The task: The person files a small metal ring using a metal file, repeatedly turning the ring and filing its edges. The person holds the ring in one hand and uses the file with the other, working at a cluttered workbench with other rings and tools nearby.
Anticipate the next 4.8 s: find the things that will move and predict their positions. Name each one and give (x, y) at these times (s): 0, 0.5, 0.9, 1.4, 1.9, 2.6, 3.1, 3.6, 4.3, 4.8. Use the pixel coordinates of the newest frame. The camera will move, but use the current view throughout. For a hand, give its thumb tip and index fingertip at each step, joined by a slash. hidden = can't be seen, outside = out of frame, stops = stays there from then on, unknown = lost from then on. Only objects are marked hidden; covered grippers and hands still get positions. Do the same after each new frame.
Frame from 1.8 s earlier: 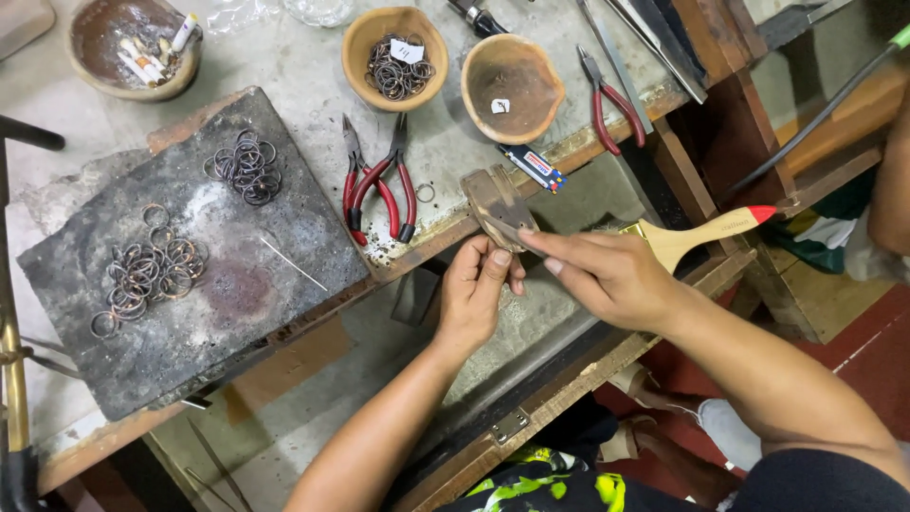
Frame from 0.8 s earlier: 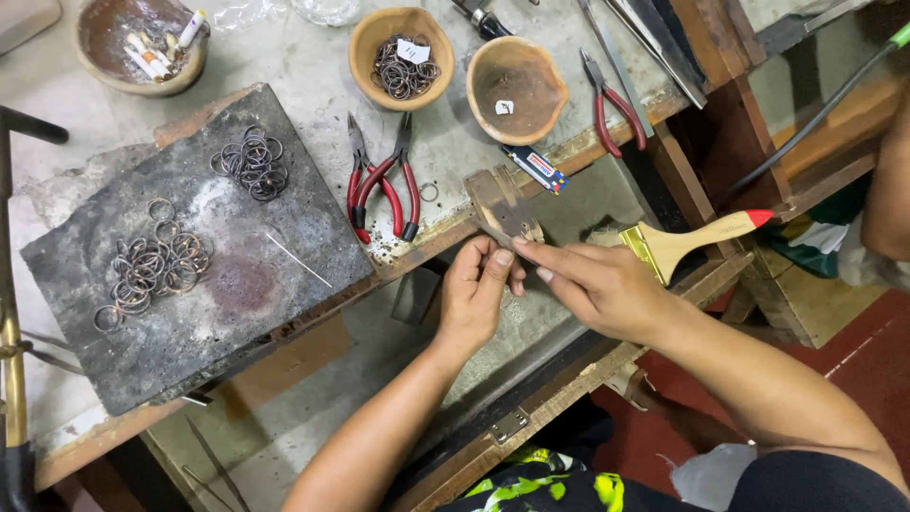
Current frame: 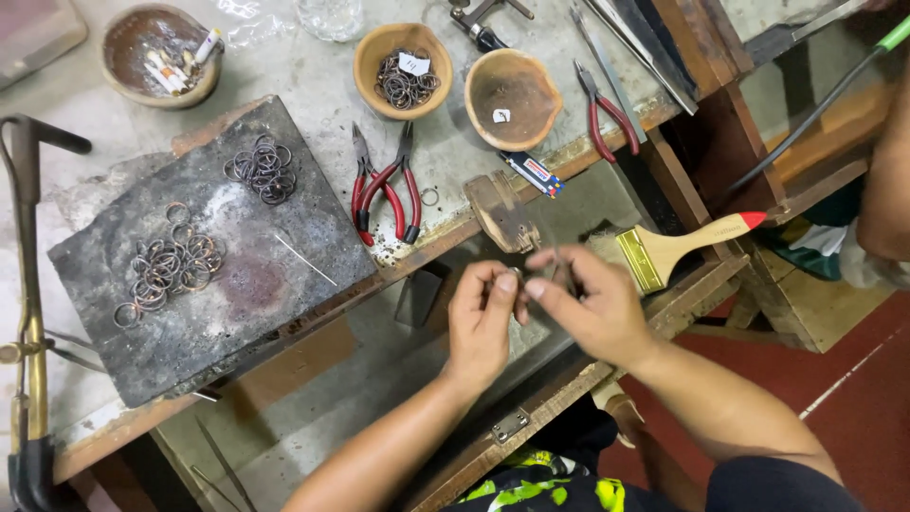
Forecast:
small metal ring: (516, 276) (530, 319) (540, 324) (543, 303) (537, 301) (536, 300) (489, 270) hidden hidden hidden
flat metal hand file: (560, 273) (584, 324) (595, 320) (592, 280) (587, 266) (578, 266) (536, 241) (557, 71) (420, 185) (489, 211)
left hand: (504, 277)/(512, 281) (520, 309)/(539, 304) (531, 318)/(541, 301) (538, 303)/(549, 286) (537, 307)/(534, 298) (529, 300)/(533, 318) (477, 265)/(487, 276) (475, 267)/(487, 273) (516, 306)/(518, 297) (467, 280)/(456, 255)
right hand: (529, 291)/(527, 265) (530, 330)/(537, 319) (548, 333)/(551, 322) (551, 298)/(547, 302) (547, 287)/(534, 286) (544, 290)/(532, 284) (517, 258)/(514, 254) (554, 110)/(553, 107) (445, 201)/(436, 183) (468, 238)/(468, 227)

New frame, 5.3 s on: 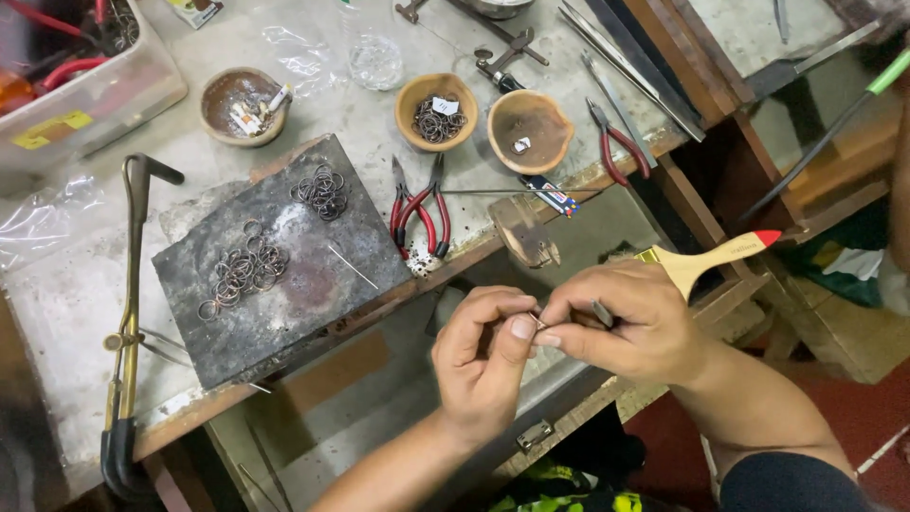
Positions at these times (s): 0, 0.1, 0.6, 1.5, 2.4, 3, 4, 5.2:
small metal ring: (536, 321) (539, 327) (547, 326) (525, 275) (568, 329) (561, 309) (528, 269) (530, 267)
flat metal hand file: (601, 313) (603, 317) (608, 315) (553, 263) (614, 301) (591, 296) (554, 271) (544, 265)
left hand: (526, 318)/(529, 306) (526, 324)/(532, 314) (540, 325)/(545, 312) (521, 277)/(520, 266) (561, 338)/(559, 330) (560, 320)/(542, 298) (523, 270)/(517, 264) (523, 264)/(537, 277)
right hand: (542, 337)/(547, 316) (545, 344)/(549, 325) (547, 349)/(553, 340) (572, 293)/(572, 254) (578, 325)/(567, 317) (571, 302)/(559, 290) (584, 298)/(570, 275) (583, 295)/(556, 268)

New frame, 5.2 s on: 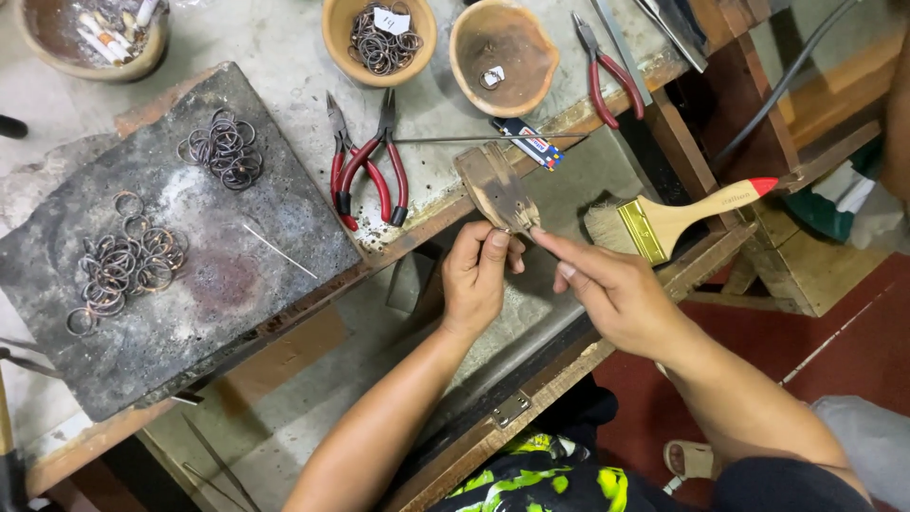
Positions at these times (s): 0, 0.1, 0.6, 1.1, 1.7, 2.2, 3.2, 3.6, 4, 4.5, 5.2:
flat metal hand file: (523, 230) (522, 234) (502, 219) (508, 226) (513, 224) (490, 218) (538, 227) (560, 231) (523, 234) (518, 232) (534, 227)
right hand: (568, 265)/(537, 234) (566, 266)/(532, 237) (548, 250)/(511, 224) (558, 255)/(518, 226) (573, 255)/(525, 228) (549, 249)/(505, 222) (596, 258)/(550, 227) (615, 264)/(571, 232) (581, 263)/(538, 235) (582, 260)/(533, 234) (585, 259)/(546, 230)

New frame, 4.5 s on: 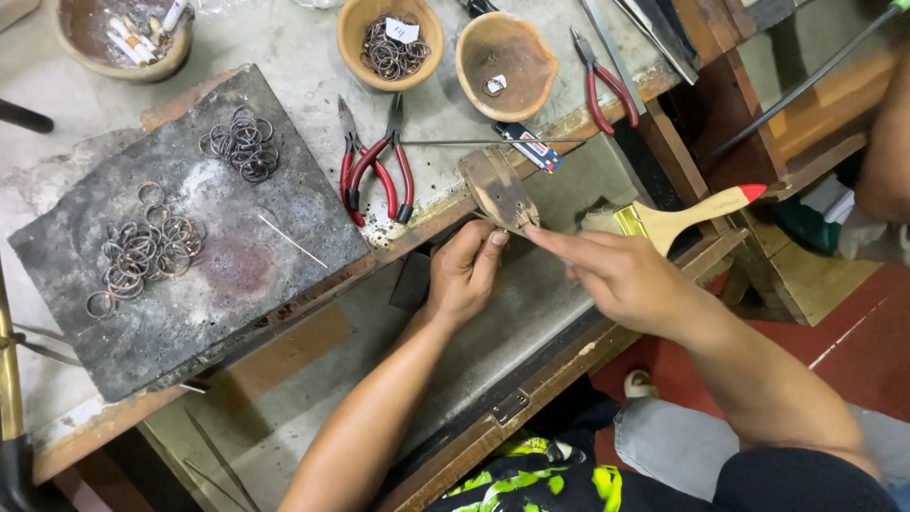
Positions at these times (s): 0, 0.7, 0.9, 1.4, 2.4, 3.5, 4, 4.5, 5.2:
small metal ring: (503, 230) (505, 231) (504, 233) (504, 234) (506, 232) (507, 230) (507, 231) (532, 297) (542, 301)
flat metal hand file: (519, 230) (534, 226) (502, 227) (504, 227) (528, 216) (527, 212) (522, 229) (567, 267) (581, 292)
left hand: (499, 233)/(505, 242) (501, 232)/(510, 246) (500, 231)/(508, 253) (503, 235)/(501, 251) (500, 236)/(498, 257) (501, 232)/(506, 255) (502, 232)/(509, 250) (530, 294)/(538, 292) (534, 307)/(556, 283)
right hand: (581, 258)/(534, 233) (583, 258)/(546, 229) (566, 256)/(526, 232) (563, 252)/(524, 231) (581, 245)/(549, 226) (573, 255)/(545, 228) (567, 262)/(542, 240) (537, 304)/(536, 286) (543, 318)/(554, 309)

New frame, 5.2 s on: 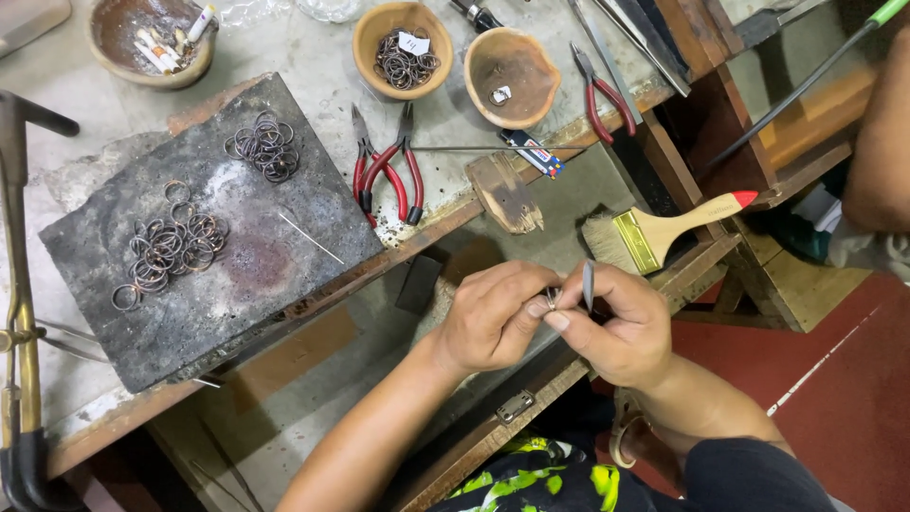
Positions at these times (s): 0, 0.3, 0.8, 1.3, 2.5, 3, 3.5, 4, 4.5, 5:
small metal ring: (550, 296) (541, 282) (515, 241) (512, 235) stops
flat metal hand file: (587, 287) (566, 275) (529, 231) (529, 234) (520, 226) (518, 227) (520, 224) (508, 220) (549, 219) (520, 224)
left hand: (544, 300)/(564, 278) (529, 283)/(546, 274) (512, 244)/(513, 234) (512, 242)/(508, 233) (509, 238)/(497, 223) stops
right hand: (551, 313)/(561, 304) (550, 285)/(552, 283) (559, 266)/(545, 236) (554, 263)/(539, 236) (541, 245)/(527, 227) (543, 245)/(528, 228) (547, 244)/(533, 226) (533, 240)/(519, 223) (571, 245)/(558, 225) (544, 246)/(528, 229)

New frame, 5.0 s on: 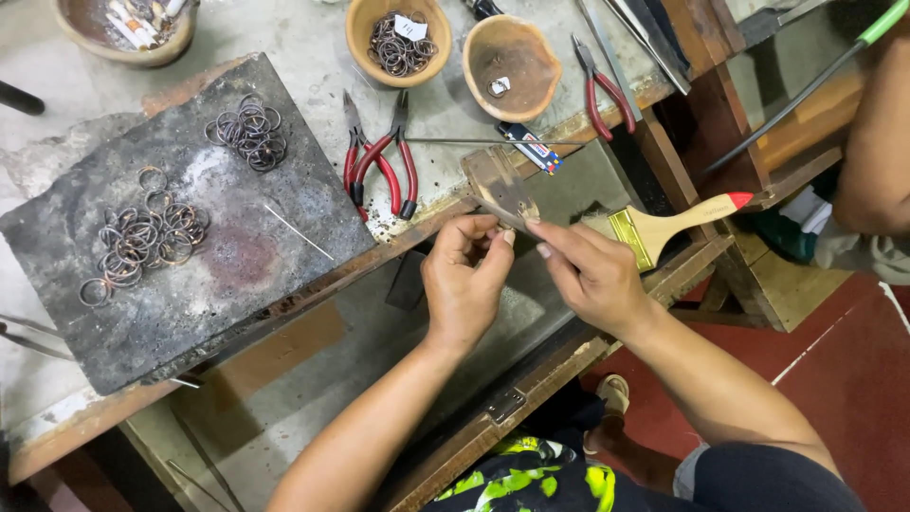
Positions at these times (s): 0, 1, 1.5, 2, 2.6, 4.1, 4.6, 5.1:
flat metal hand file: (516, 220) (539, 222) (536, 233) (518, 226) (517, 222) (562, 239) (548, 237) (551, 236)
right hand: (540, 243)/(525, 225) (560, 249)/(549, 230) (566, 258)/(554, 241) (545, 245)/(532, 227) (543, 240)/(534, 225) (599, 249)/(590, 243) (576, 245)/(565, 242) (576, 241)/(566, 236)

